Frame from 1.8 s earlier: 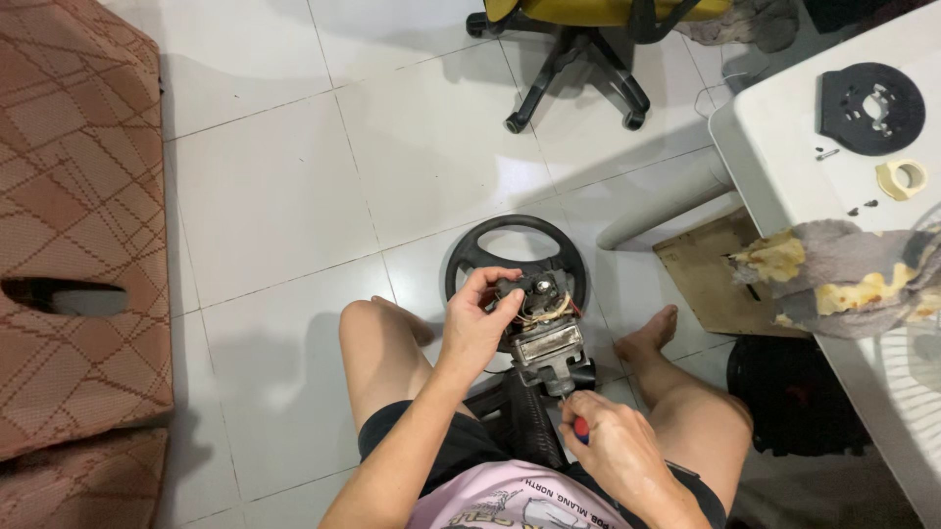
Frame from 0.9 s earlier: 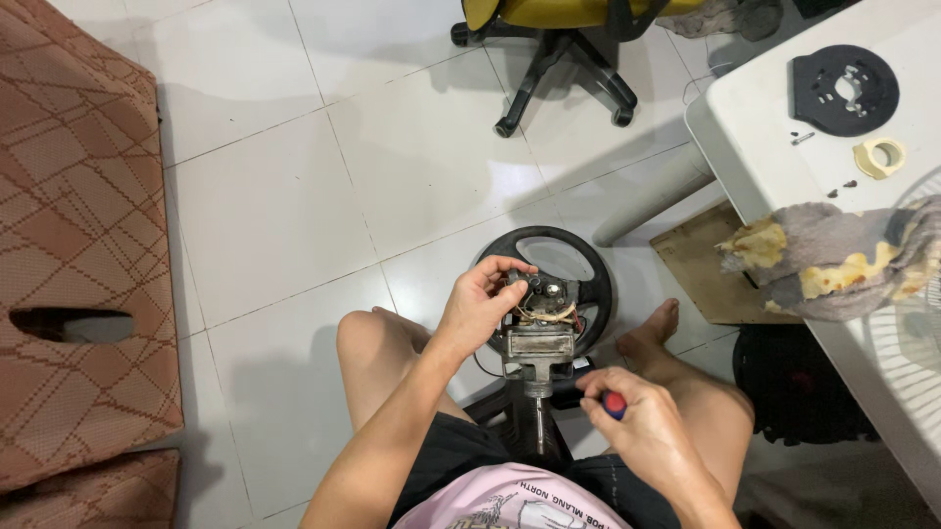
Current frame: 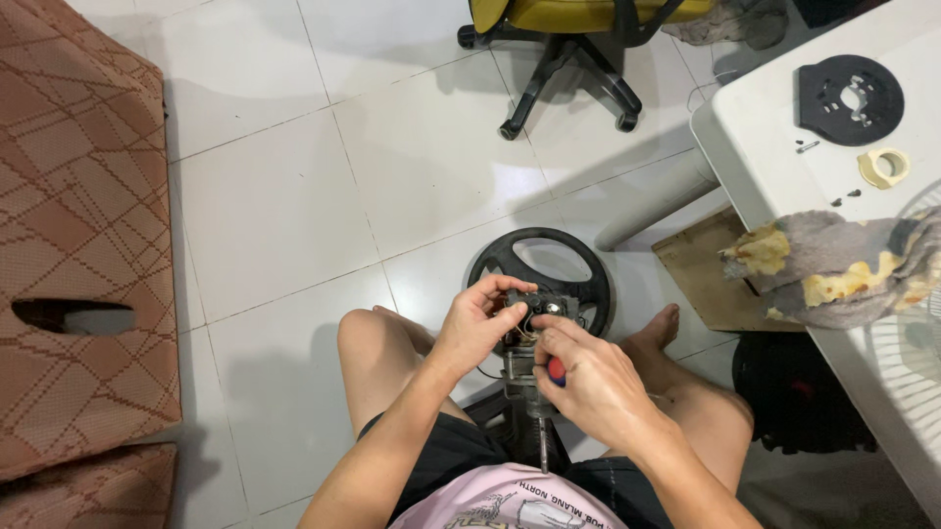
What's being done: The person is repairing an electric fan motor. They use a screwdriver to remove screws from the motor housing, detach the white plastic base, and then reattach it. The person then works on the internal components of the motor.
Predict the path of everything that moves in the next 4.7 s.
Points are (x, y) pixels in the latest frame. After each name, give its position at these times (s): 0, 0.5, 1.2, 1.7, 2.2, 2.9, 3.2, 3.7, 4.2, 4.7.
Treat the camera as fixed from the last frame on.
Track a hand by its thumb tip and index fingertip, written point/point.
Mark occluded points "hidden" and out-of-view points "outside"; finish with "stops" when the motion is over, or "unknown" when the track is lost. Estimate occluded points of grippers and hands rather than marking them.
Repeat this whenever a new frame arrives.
stand fan with exposed metal motor and black round base: (526, 353) (517, 369) (522, 380) (528, 379) (526, 378) (557, 369) (568, 348) (553, 272) (548, 253) (545, 260)
blue and red screwdriver: (557, 372) (546, 410) (650, 363) (652, 400) (567, 408) (622, 364) (642, 316) (646, 308) (640, 323) (629, 271)
left hand: (523, 307)/(529, 289) (514, 322)/(521, 303) (522, 333)/(528, 314) (517, 333)/(520, 315) (520, 330)/(523, 312) (547, 322)/(551, 301) (553, 301)/(556, 285) (531, 226)/(532, 221) (523, 212)/(522, 214) (521, 257)/(516, 229)
right hand: (540, 375)/(545, 358) (528, 410)/(537, 397) (558, 401)/(550, 386) (560, 412)/(562, 397) (545, 410)/(553, 395) (582, 361)/(588, 355) (607, 315)/(608, 309) (608, 307)/(611, 306) (608, 321)/(611, 317) (598, 270)/(599, 266)

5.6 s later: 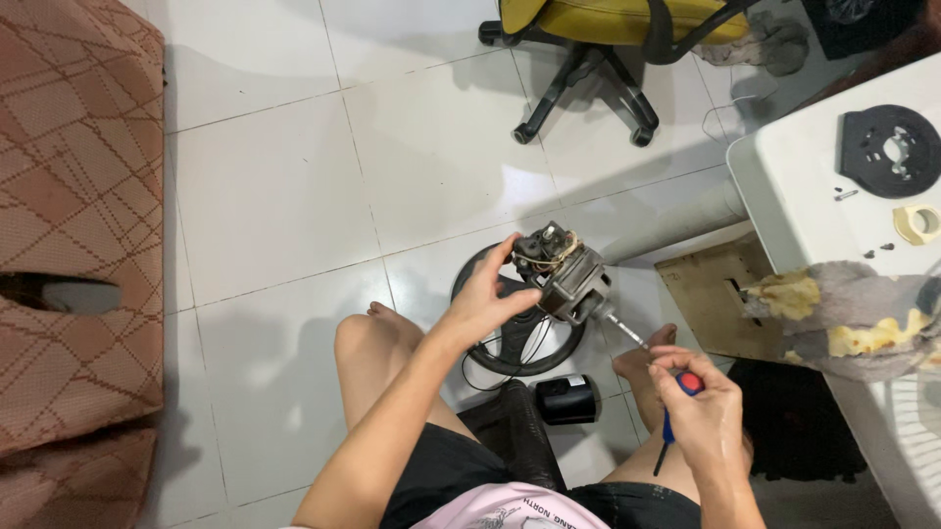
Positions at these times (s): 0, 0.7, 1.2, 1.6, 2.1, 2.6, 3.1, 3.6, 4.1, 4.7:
stand fan with exposed metal motor and black round base: (568, 276) (572, 262) (565, 272) (563, 264) (517, 231) (523, 230) (546, 252) (552, 252) (563, 249) (585, 245)
blue and red screwdriver: (678, 404) (627, 401) (652, 391) (646, 384) (675, 377) (683, 387) (685, 390) (676, 389) (652, 381) (650, 368)
left hand: (528, 293)/(512, 237) (497, 228)/(507, 211) (546, 330)/(559, 299) (554, 305)/(568, 287) (563, 241)/(541, 229) (535, 244)/(523, 218) (572, 252)/(558, 239) (547, 232)/(553, 228) (546, 260)/(536, 227) (518, 217)/(512, 194)
right hand: (653, 368)/(654, 367) (599, 393)/(601, 394) (618, 383)/(620, 381) (618, 380)/(622, 375) (647, 371)/(651, 368) (653, 380)/(653, 377) (650, 380)/(653, 379) (646, 380)/(649, 375) (624, 370)/(627, 367) (619, 351)/(622, 350)

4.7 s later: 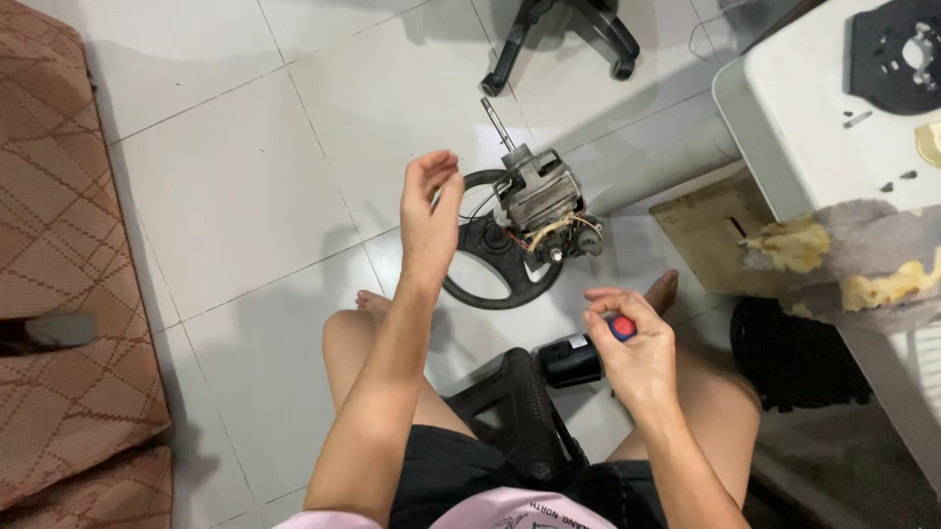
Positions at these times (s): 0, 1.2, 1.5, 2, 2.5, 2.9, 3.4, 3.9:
blue and red screwdriver: (622, 329) (633, 339) (636, 336) (633, 333) (654, 289) (642, 307) (646, 303) (654, 278)
left hand: (460, 183)/(449, 158) (562, 254)/(567, 188) (564, 245)/(564, 184) (570, 250)/(560, 184) (578, 240)/(554, 175) (568, 253)/(558, 185) stops
right hand: (587, 316)/(591, 314) (599, 323)/(601, 320) (602, 320)/(605, 318) (599, 315)/(600, 312) (618, 274)/(621, 268) (608, 294)/(611, 291) (612, 290)/(616, 285) (615, 267)/(623, 259)

